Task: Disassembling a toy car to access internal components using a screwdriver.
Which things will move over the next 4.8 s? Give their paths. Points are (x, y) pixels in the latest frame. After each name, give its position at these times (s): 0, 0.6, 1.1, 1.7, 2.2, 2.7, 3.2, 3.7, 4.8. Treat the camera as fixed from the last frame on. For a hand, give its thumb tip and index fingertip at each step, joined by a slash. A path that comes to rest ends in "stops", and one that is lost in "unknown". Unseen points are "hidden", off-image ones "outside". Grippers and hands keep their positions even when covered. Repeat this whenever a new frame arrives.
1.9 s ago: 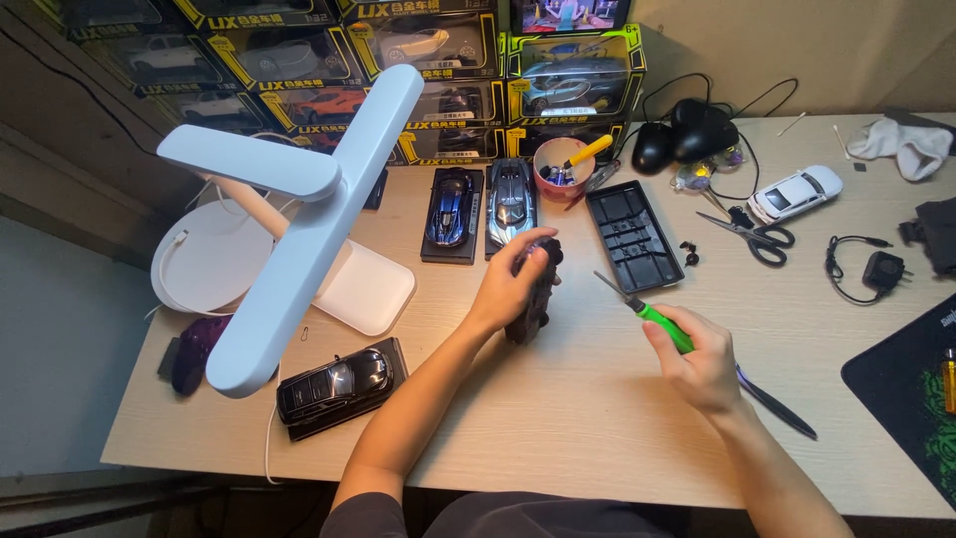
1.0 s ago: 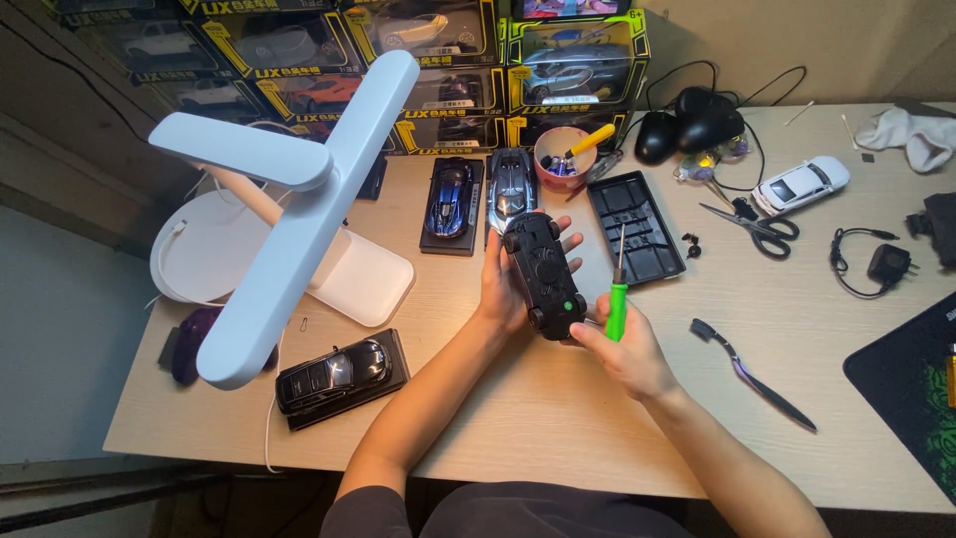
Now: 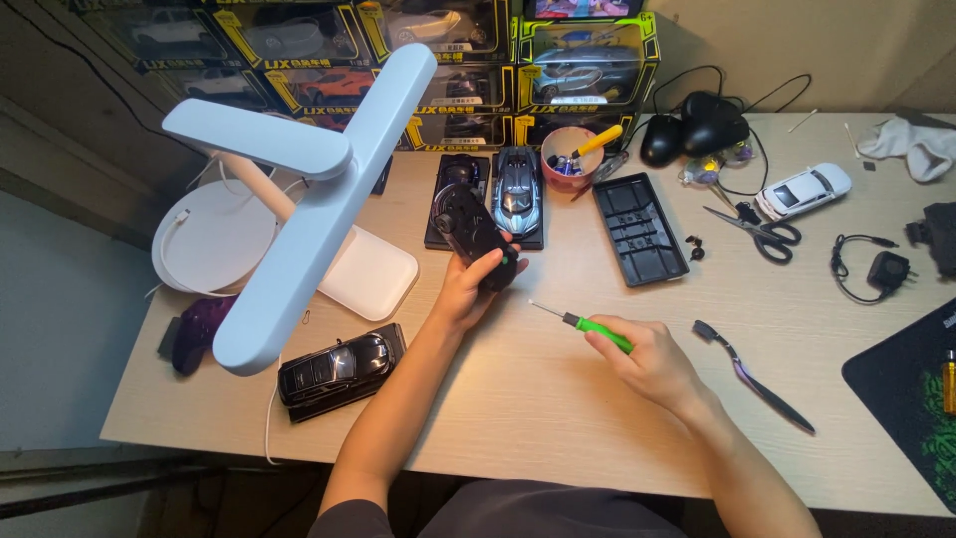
purple toy car with black underside: (476, 238) (503, 250) (519, 268) (505, 258) stops
green-handled screwdriver: (584, 324) (580, 326) (568, 335) (571, 328) (570, 327) (568, 325) (569, 325) (571, 324) (578, 316)
left hand: (505, 252)/(501, 233) (532, 270)/(528, 248) (550, 296)/(537, 264) (533, 272)/(527, 262) (530, 278)/(522, 266) (529, 275)/(520, 262) (527, 269)/(518, 260) (529, 270)/(516, 259) (490, 252)/(517, 254)
right hand: (595, 335)/(586, 327) (591, 336)/(581, 331) (581, 339)/(567, 353) (584, 336)/(567, 324) (574, 344)/(572, 316) (574, 343)/(576, 313) (574, 343)/(574, 323) (579, 338)/(573, 323) (591, 333)/(589, 318)

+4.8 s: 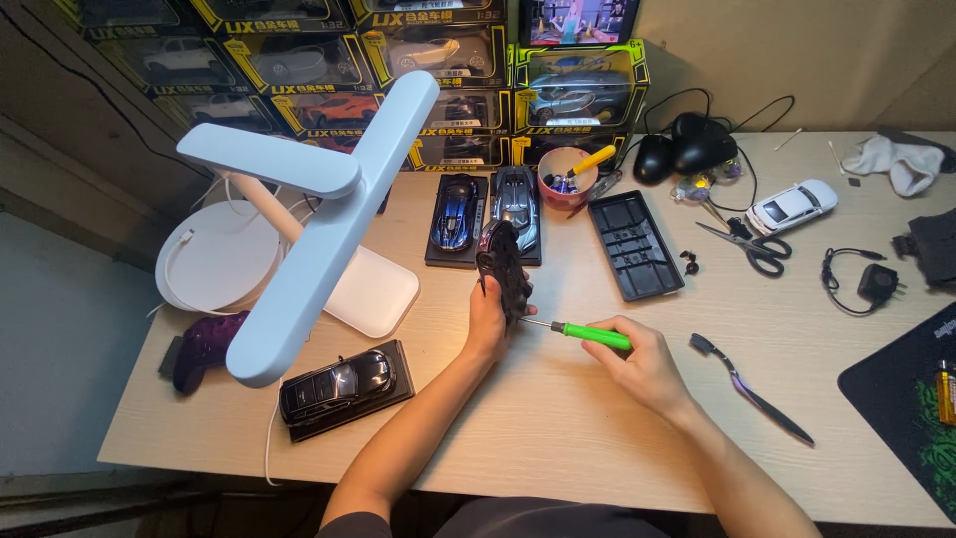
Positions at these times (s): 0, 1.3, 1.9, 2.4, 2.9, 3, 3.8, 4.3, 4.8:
purple toy car with black underside: (503, 272) (570, 321) (568, 327) (568, 324) (567, 317) (566, 316) (503, 266) (506, 269) (519, 277)
green-handled screwdriver: (577, 330) (641, 334) (617, 337) (620, 328) (637, 329) (639, 328) (577, 344) (571, 348) (573, 352)
left hand: (489, 268)/(516, 270) (575, 355)/(550, 299) (569, 355)/(549, 302) (572, 354)/(549, 300) (565, 350)/(547, 297) (565, 346)/(548, 295) (506, 266)/(516, 266) (514, 274)/(520, 268) (542, 304)/(528, 279)
right hand: (589, 347)/(588, 332) (586, 351)/(628, 340) (577, 363)/(609, 335) (579, 357)/(616, 332) (583, 343)/(623, 330) (585, 341)/(626, 328) (589, 354)/(574, 349) (586, 357)/(569, 348) (588, 360)/(571, 360)

